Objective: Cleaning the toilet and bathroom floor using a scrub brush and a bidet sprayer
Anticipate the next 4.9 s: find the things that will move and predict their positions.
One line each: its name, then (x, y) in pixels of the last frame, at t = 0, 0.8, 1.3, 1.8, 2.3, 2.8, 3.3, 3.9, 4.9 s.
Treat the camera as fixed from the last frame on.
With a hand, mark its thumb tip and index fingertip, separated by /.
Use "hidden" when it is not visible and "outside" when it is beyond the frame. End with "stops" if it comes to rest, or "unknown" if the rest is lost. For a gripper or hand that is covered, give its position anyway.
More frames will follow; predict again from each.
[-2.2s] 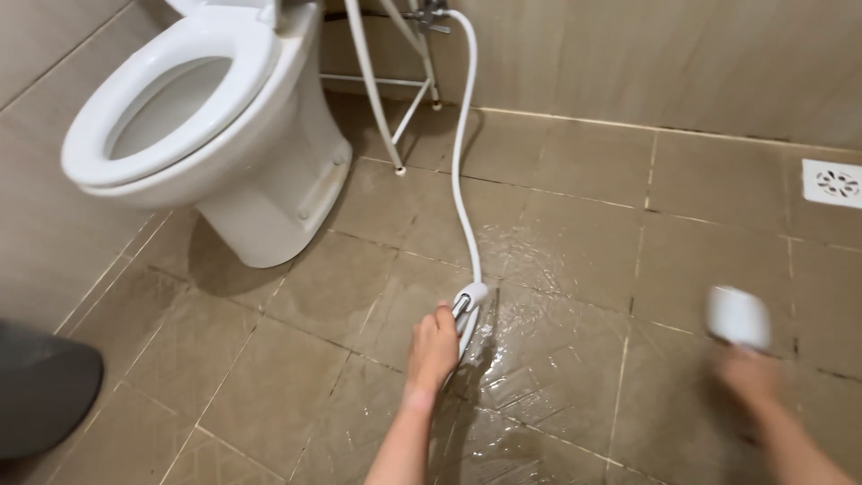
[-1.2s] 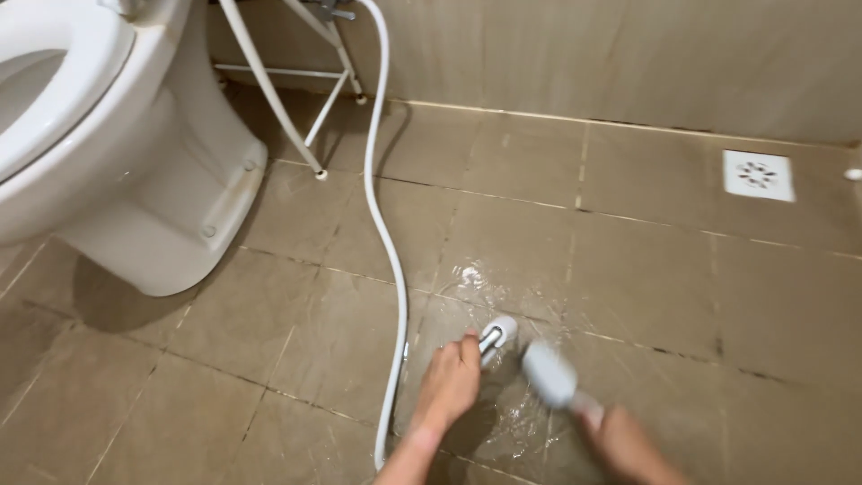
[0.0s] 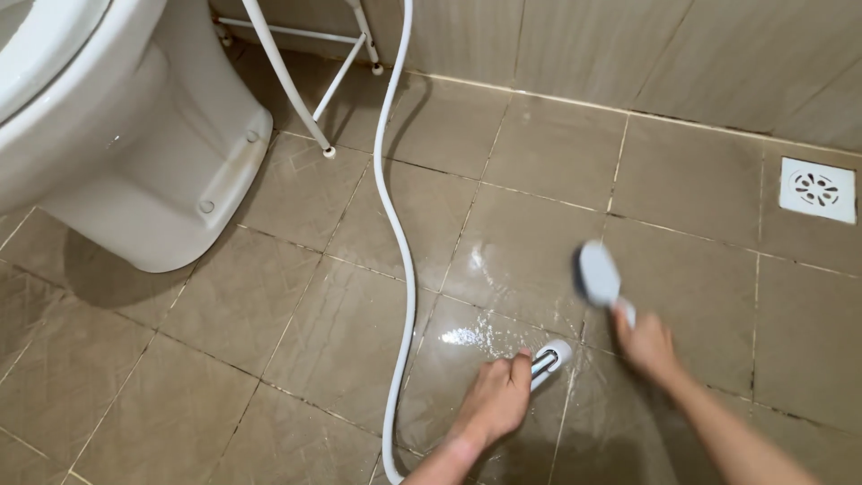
white bidet sprayer with hose: (545, 361) (575, 386) (591, 402) (586, 397) (571, 397) (600, 413) (633, 444) (733, 377) (791, 312)
scrub brush with gray handle: (602, 283) (792, 420) (800, 430) (610, 333) (482, 332) (716, 377) outside (768, 273) (805, 284)
left hand: (525, 352)/(532, 396) (553, 372)/(557, 418) (568, 389)/(571, 431) (558, 390)/(561, 440) (544, 389)/(562, 398) (572, 405)/(568, 440) (608, 430)/(603, 484) (712, 357)/(697, 387) (768, 301)/(766, 345)
right hand: (620, 310)/(640, 334) (772, 437)/(755, 481) (779, 447)/outside (628, 382)/(627, 401) (533, 352)/(535, 362) (701, 411)/(700, 443) outside (777, 295)/(784, 314) (805, 300)/(808, 323)

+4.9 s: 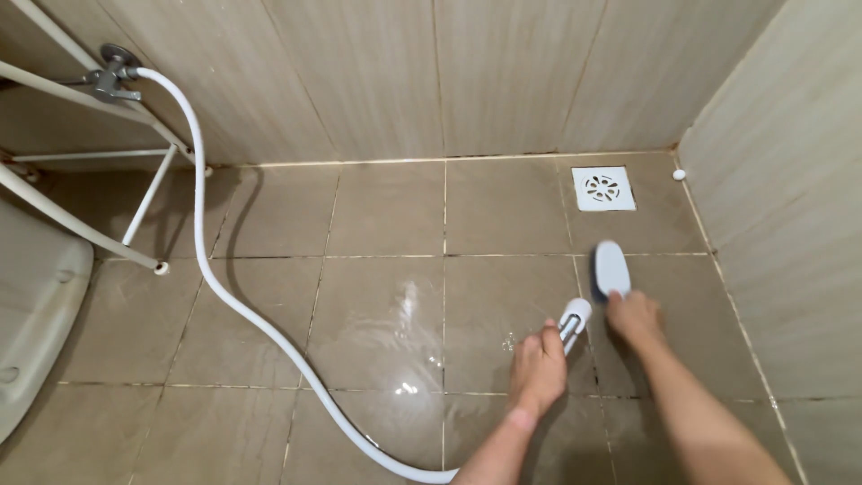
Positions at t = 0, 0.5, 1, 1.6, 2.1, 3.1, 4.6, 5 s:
white bidet sprayer with hose: (571, 323) (469, 283) (494, 304) (486, 311) (498, 324) (465, 405) outside (186, 442)
scrub brush with gray handle: (613, 275) (442, 262) (616, 255) (587, 257) (439, 315) (634, 357) (355, 290) (234, 430)
left hand: (549, 321)/(566, 357) (447, 289)/(468, 304) (473, 303)/(495, 331) (468, 309)/(496, 347) (475, 326)/(503, 353) (449, 394)/(467, 446) (199, 483)/outside (178, 438)/(201, 457)
right hand: (614, 290)/(627, 306) (461, 282)/(467, 284) (617, 289)/(631, 292) (634, 294)/(646, 299) (488, 362)/(481, 357) (619, 386)/(624, 400) (363, 313)/(376, 316) (296, 412)/(305, 410)

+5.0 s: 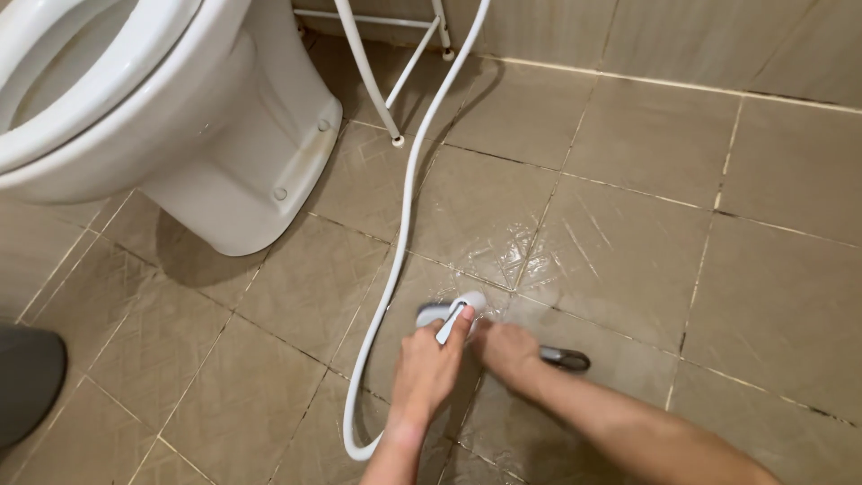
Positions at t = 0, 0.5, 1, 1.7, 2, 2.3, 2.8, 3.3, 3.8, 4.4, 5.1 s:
white bidet sprayer with hose: (459, 315) (501, 311) (550, 296) (666, 362) (651, 372) (701, 398) (672, 397) (693, 404) (678, 402) (720, 418) (746, 435)
scrub brush with gray handle: (434, 317) (508, 254) (830, 274) outside (535, 369) (795, 386) (550, 380) (822, 395) (759, 364) (559, 405) outside
left hand: (470, 309)/(456, 333) (506, 304)/(498, 329) (557, 289)/(550, 320) (685, 360)/(638, 377) (665, 366)/(628, 380) (710, 389)/(673, 406) (684, 393)/(649, 406) (697, 398)/(661, 414) (683, 394)/(651, 415) (722, 412)/(687, 420) (743, 426)/(698, 451)
right hand: (494, 326)/(498, 328) (554, 268)/(556, 272) (818, 310)/(828, 323) outside (587, 422)/(586, 429) (796, 421)/(789, 436) (611, 421)/(607, 432) (807, 445)/(802, 449) (779, 406)/(764, 415) (617, 466)/(614, 472) outside

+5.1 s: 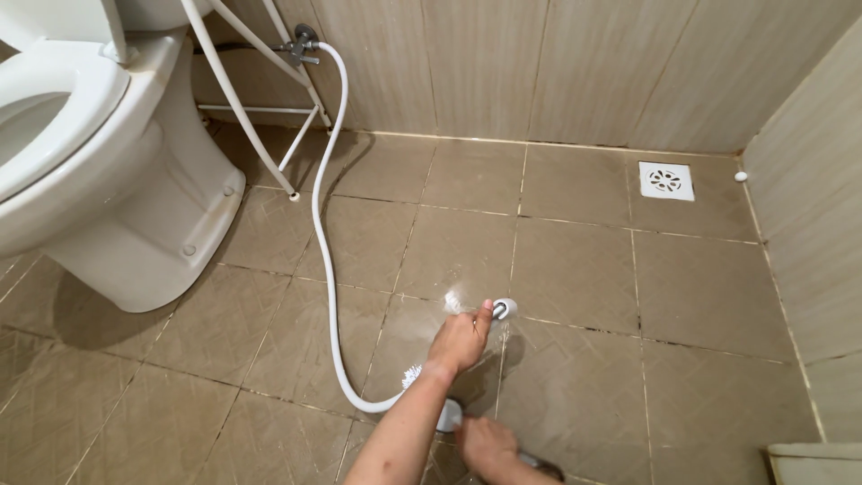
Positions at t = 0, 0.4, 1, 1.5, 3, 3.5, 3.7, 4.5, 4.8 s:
white bidet sprayer with hose: (497, 311) (463, 326) (362, 369) (354, 370) (429, 397) (467, 384) (453, 385) (557, 386) (618, 405)
scrub brush with gray handle: (450, 418) (574, 343) (542, 310) (389, 397) (411, 465) (568, 400) (382, 465) (526, 456) (732, 471)
left hand: (487, 302)/(484, 336) (453, 315)/(451, 351) (347, 364)/(366, 407) (335, 366)/(357, 403) (415, 388)/(423, 408) (453, 376)/(461, 400) (441, 380)/(449, 411) (546, 371)/(549, 416) (607, 388)/(598, 426)
right hand: (465, 426)/(472, 434) (574, 373)/(578, 380) (546, 328)/(567, 337) (399, 411)/(410, 415) (413, 484)/outside (566, 431)/(581, 436) outside (535, 469)/outside outside

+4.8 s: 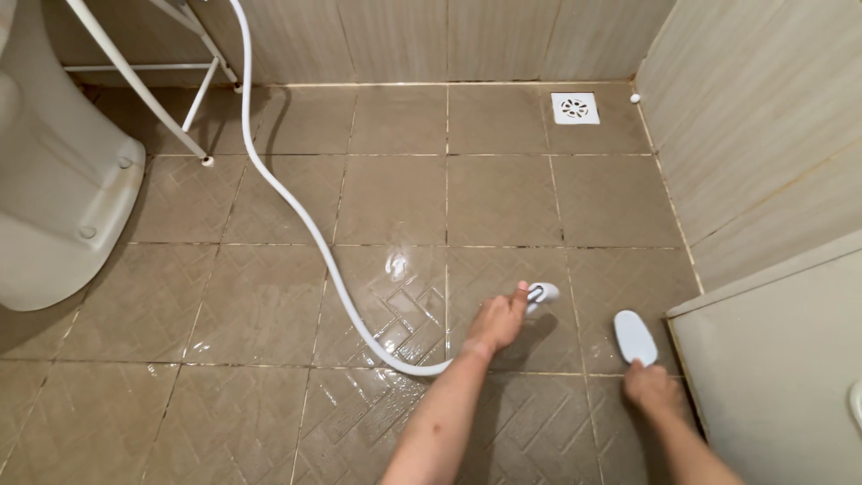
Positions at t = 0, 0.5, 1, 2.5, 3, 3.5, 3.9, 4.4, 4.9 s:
white bidet sprayer with hose: (536, 296) (531, 296) (503, 281) (484, 230) (351, 173) outside outside outside outside
scrub brush with gray handle: (637, 342) (563, 364) (445, 314) (452, 255) (530, 274) (214, 115) (55, 76) outside outside
left hand: (524, 282)/(523, 320) (519, 282)/(522, 322) (490, 270)/(497, 310) (466, 221)/(483, 258) (323, 176)/(371, 210) outside/(45, 114) outside outside outside
right hand: (629, 357)/(641, 378) (570, 386)/(576, 407) (487, 340)/(488, 348) (486, 280)/(490, 292) (532, 288)/(543, 302) (213, 125)/(262, 159) (62, 84)/(123, 105) outside outside

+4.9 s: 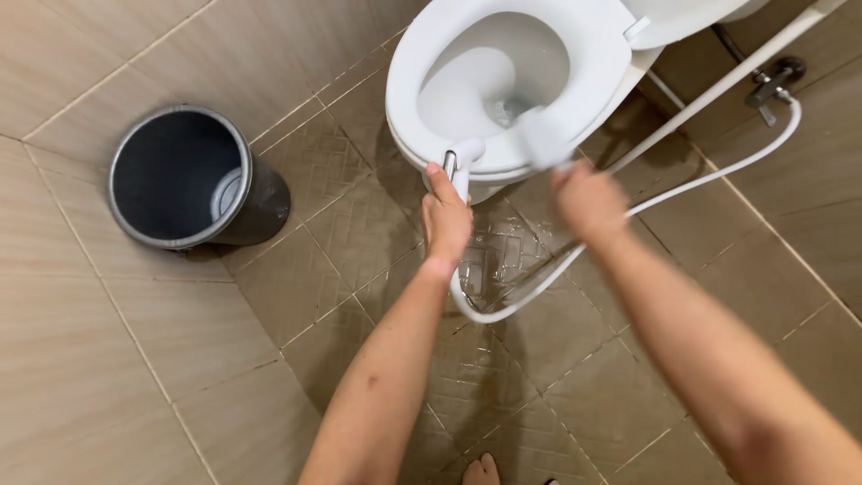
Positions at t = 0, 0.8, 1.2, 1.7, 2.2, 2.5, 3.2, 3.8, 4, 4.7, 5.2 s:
white bidet sprayer with hose: (458, 164) (518, 104) (542, 73) (559, 44) (551, 53) (537, 43) outside (426, 14) (433, 6) outside (461, 11)
scrub brush with gray handle: (547, 143) (604, 89) (574, 119) (569, 109) (589, 106) (538, 136) (499, 90) (512, 35) (467, 132) (547, 58) (476, 171)
left hand: (427, 167)/(471, 202) (490, 97)/(516, 144) (519, 65)/(543, 117) (537, 40)/(561, 98) (527, 45)/(552, 105) (509, 38)/(532, 93) outside/(480, 52) (402, 16)/(444, 60) (408, 8)/(447, 59) outside/(491, 44) (436, 3)/(469, 56)
right hand: (560, 172)/(573, 190) (611, 127)/(625, 140) (599, 145)/(602, 160) (592, 134)/(593, 154) (596, 122)/(606, 137) (541, 164)/(553, 171) (507, 52)/(521, 68) (502, 73)/(513, 98) (461, 120)/(471, 151) (579, 78)/(580, 90) (491, 165)/(506, 183)

